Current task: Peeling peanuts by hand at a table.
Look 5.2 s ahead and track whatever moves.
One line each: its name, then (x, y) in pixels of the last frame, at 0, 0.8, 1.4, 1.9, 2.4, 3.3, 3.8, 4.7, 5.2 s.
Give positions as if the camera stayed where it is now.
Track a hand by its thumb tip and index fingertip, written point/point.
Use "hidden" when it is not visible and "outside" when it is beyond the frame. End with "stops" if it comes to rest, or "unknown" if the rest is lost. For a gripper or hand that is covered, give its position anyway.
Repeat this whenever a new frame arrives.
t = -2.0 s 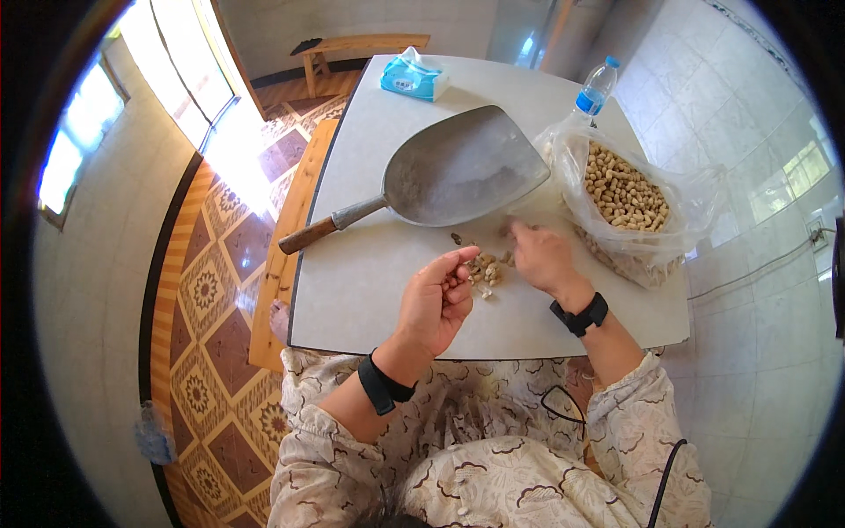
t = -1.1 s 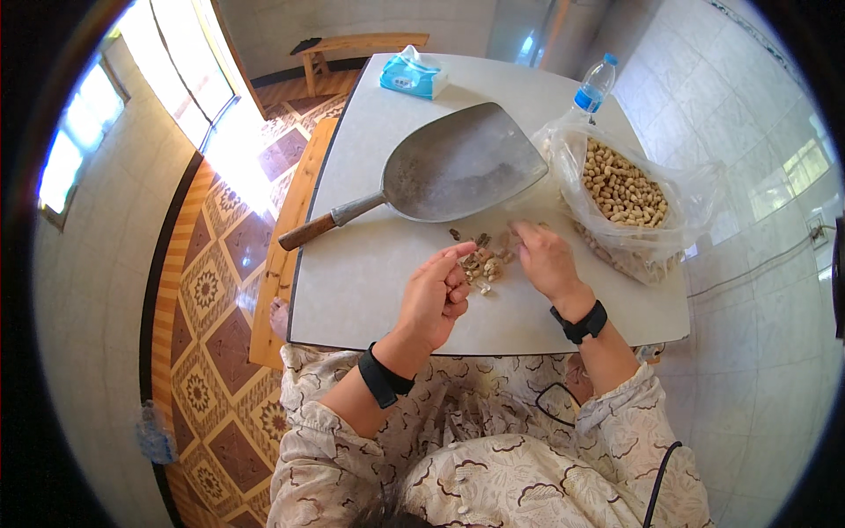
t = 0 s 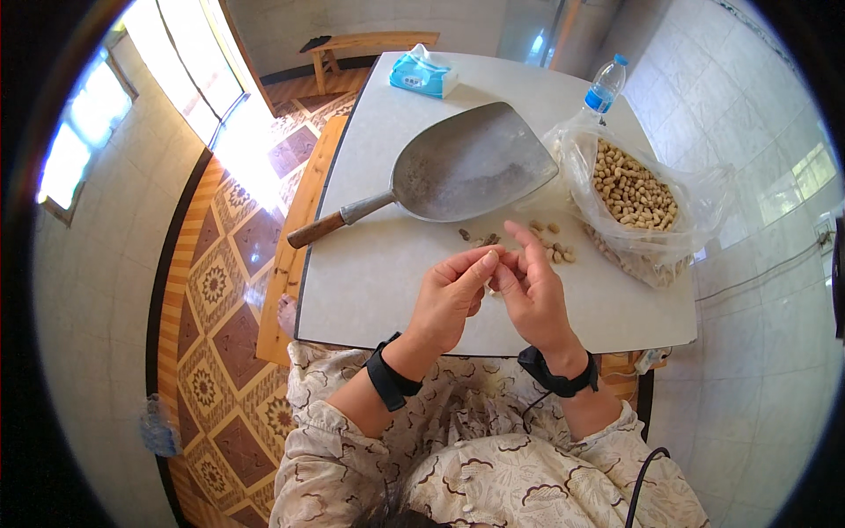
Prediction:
handful of red peanut kernels: hidden hidden hidden (458, 279) hidden hidden (482, 292) (468, 286) (466, 283)
peanut pod: hidden hidden hidden hidden (510, 268) (491, 254) (497, 265) hidden hidden
left hand: (486, 256)/(500, 254) (475, 255)/(493, 251) (477, 259)/(491, 263) (462, 253)/(481, 247) (486, 257)/(505, 255) (487, 259)/(505, 257) (486, 261)/(507, 265) (477, 263)/(494, 253) (470, 261)/(484, 253)
right hand: (499, 269)/(511, 227) (503, 251)/(492, 231) (510, 258)/(511, 235) (554, 257)/(550, 235) (524, 257)/(519, 228) (498, 262)/(496, 234) (512, 263)/(511, 234) (563, 262)/(556, 240) (537, 267)/(536, 247)

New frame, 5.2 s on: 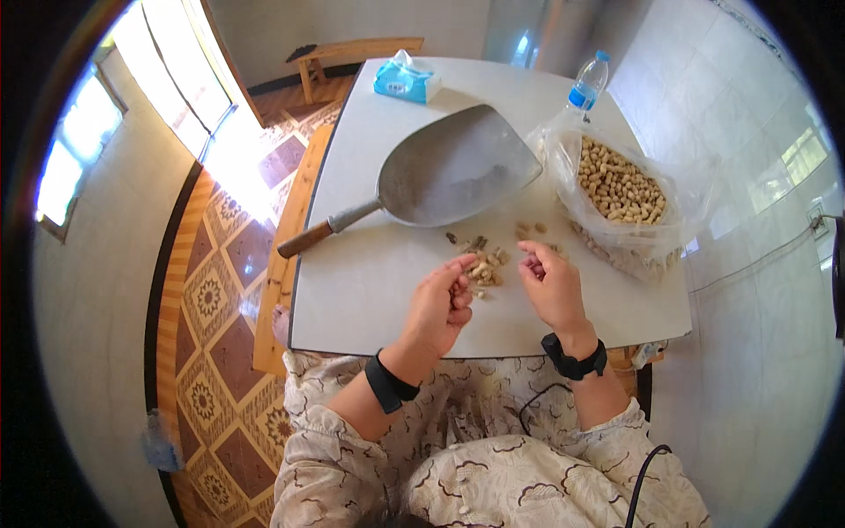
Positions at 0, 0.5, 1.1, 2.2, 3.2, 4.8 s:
handful of red peanut kernels: (456, 289) hidden hidden hidden hidden (472, 296)
peanut pod: (531, 256) (505, 274) (500, 281) (492, 268) hidden hidden
peanut pod: hidden (563, 261) (563, 261) (563, 261) (536, 279) (494, 268)
left hand: (458, 266)/(472, 257) (464, 270)/(480, 265) (498, 286)/(509, 277) (480, 267)/(495, 279) (486, 283)/(498, 285) (475, 268)/(491, 270)
right hand: (526, 269)/(524, 250) (509, 282)/(511, 257) (515, 277)/(505, 254) (512, 256)/(492, 248) (548, 276)/(533, 253) (512, 247)/(511, 227)

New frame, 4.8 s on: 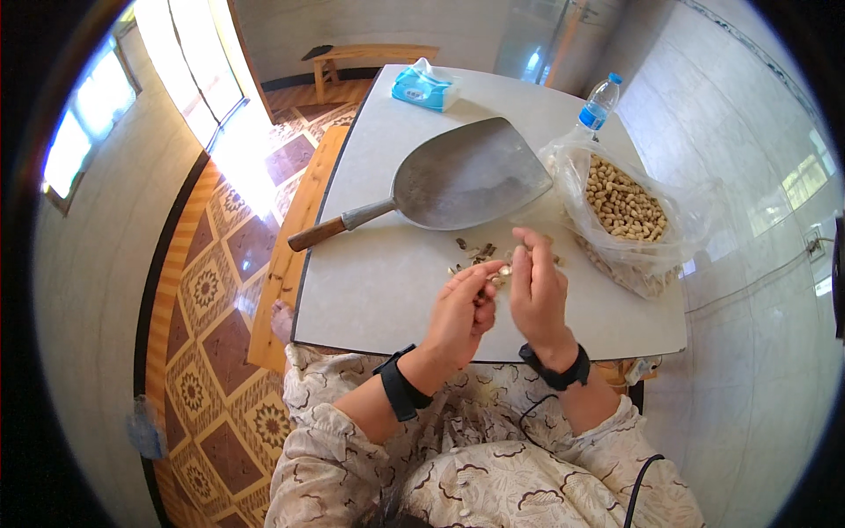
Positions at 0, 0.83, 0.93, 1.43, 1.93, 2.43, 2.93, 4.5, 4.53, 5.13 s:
handful of red peanut kernels: (481, 297) (457, 288) (458, 290) (463, 294) (468, 297) (474, 301) (475, 301) hidden hidden (475, 296)
peanut pod: hidden hidden hidden (514, 280) (486, 261) (491, 267) (488, 277) hidden hidden hidden
peanut pod: (530, 238) (530, 238) (530, 238) (530, 238) (530, 238) (530, 238) (530, 238) (501, 265) stops
left hand: (485, 269)/(500, 273) (463, 267)/(481, 252) (465, 268)/(485, 254) (503, 274)/(521, 271) (478, 262)/(494, 256) (477, 261)/(490, 279) (476, 263)/(489, 283) (491, 267)/(504, 262) (490, 267)/(504, 263) (481, 260)/(496, 269)
right hand: (522, 252)/(522, 232) (533, 246)/(529, 233) (539, 249)/(533, 240) (525, 266)/(510, 257) (494, 263)/(490, 239) (505, 268)/(499, 242) (504, 269)/(494, 241) (504, 271)/(503, 244) (502, 272)/(502, 243) (505, 259)/(501, 234)

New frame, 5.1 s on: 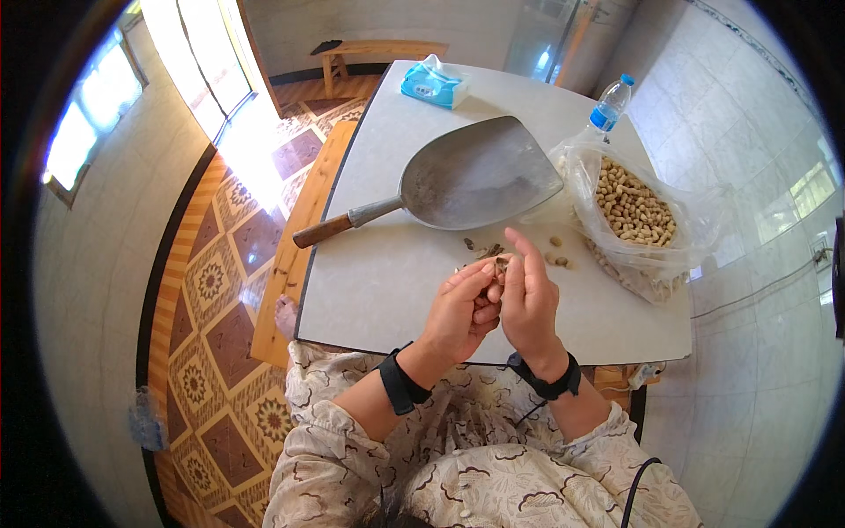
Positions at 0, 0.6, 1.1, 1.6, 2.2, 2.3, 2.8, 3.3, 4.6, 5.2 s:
handful of red peanut kernels: (482, 298) (479, 301) (459, 289) (475, 295) hidden hidden hidden (482, 303) hidden hidden
peanut pod: (554, 242) (554, 242) (557, 222) (514, 256) (507, 267) (507, 267) (500, 265) (496, 276) hidden hidden
peanut pod: (561, 261) (561, 261) (561, 261) (561, 261) (561, 261) (561, 261) (561, 261) (561, 261) (524, 275) (511, 270)
left hand: (488, 261)/(504, 271) (484, 262)/(492, 281) (466, 264)/(482, 258) (484, 262)/(501, 254) (511, 275)/(517, 255) (509, 275)/(518, 258) (493, 271)/(508, 262) (484, 266)/(497, 283) (520, 285)/(526, 268) (499, 272)/(516, 273)
right hand: (513, 262)/(510, 236) (506, 268)/(499, 235) (548, 235)/(554, 224) (528, 247)/(525, 233) (523, 261)/(510, 253) (524, 262)/(511, 254) (516, 256)/(502, 242) (513, 272)/(506, 249) (539, 266)/(527, 257) (517, 281)/(507, 261)

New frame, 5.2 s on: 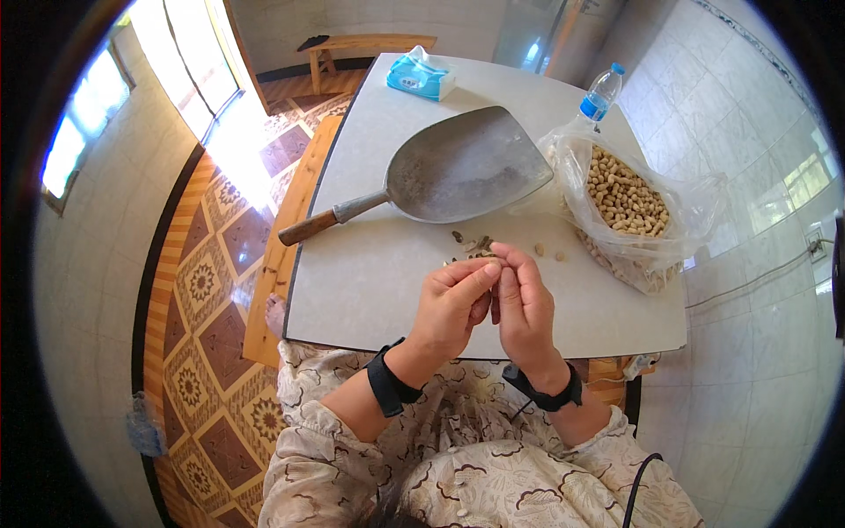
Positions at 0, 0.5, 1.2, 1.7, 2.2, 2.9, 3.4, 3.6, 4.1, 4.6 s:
handful of red peanut kernels: hidden (473, 304) (456, 287) (460, 284) (441, 240) (419, 188) (420, 201) stops
peanut pod: (539, 249) (539, 249) (540, 240) (540, 235) (509, 265) (526, 282) (539, 282) (528, 280) (544, 288) (498, 255)
left hand: (489, 264)/(506, 265) (483, 261)/(483, 283) (461, 252)/(478, 248) (466, 252)/(486, 248) (499, 259)/(511, 252) (431, 153)/(439, 163) (428, 140)/(443, 146) (458, 145)/(460, 145) (542, 286)/(551, 283) (497, 259)/(507, 274)
right hand: (507, 273)/(497, 253) (517, 251)/(501, 237) (542, 230)/(538, 213) (531, 243)/(528, 222) (515, 241)/(512, 226) (522, 282)/(514, 271) (533, 285)/(525, 271) (537, 276)/(529, 258) (549, 281)/(527, 248) (509, 266)/(499, 239)

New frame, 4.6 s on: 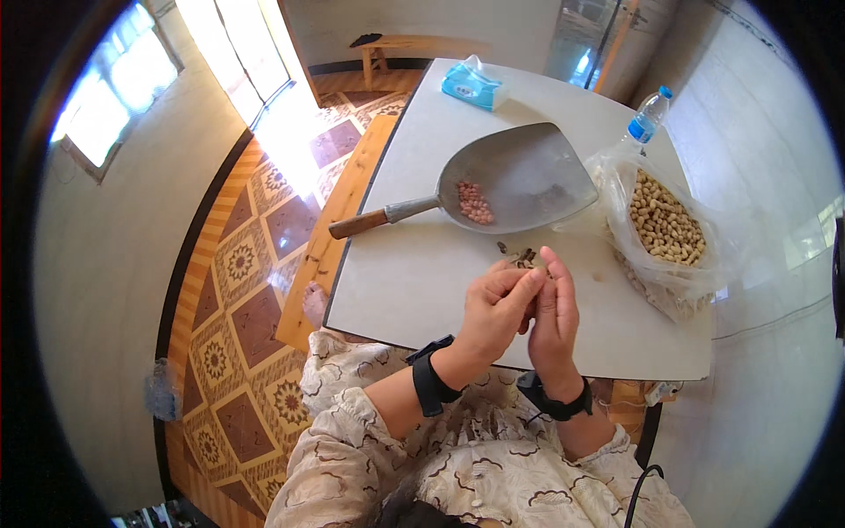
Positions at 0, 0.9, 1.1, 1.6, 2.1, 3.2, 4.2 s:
peanut pod: (540, 271) (548, 274) (554, 270) (534, 287) hidden hidden hidden
peanut pod: (597, 277) (597, 277) (597, 277) (597, 277) (594, 267) (555, 291) (555, 289)
left hand: (538, 274)/(547, 289) (542, 283)/(550, 271) (538, 270)/(555, 260) (527, 278)/(542, 281) (526, 266)/(531, 266) (554, 280)/(556, 307) (545, 288)/(556, 298)
right hand: (549, 283)/(542, 256) (565, 271)/(558, 240) (573, 265)/(564, 241) (551, 282)/(555, 257) (591, 276)/(591, 257) (563, 291)/(562, 270) (568, 278)/(562, 256)

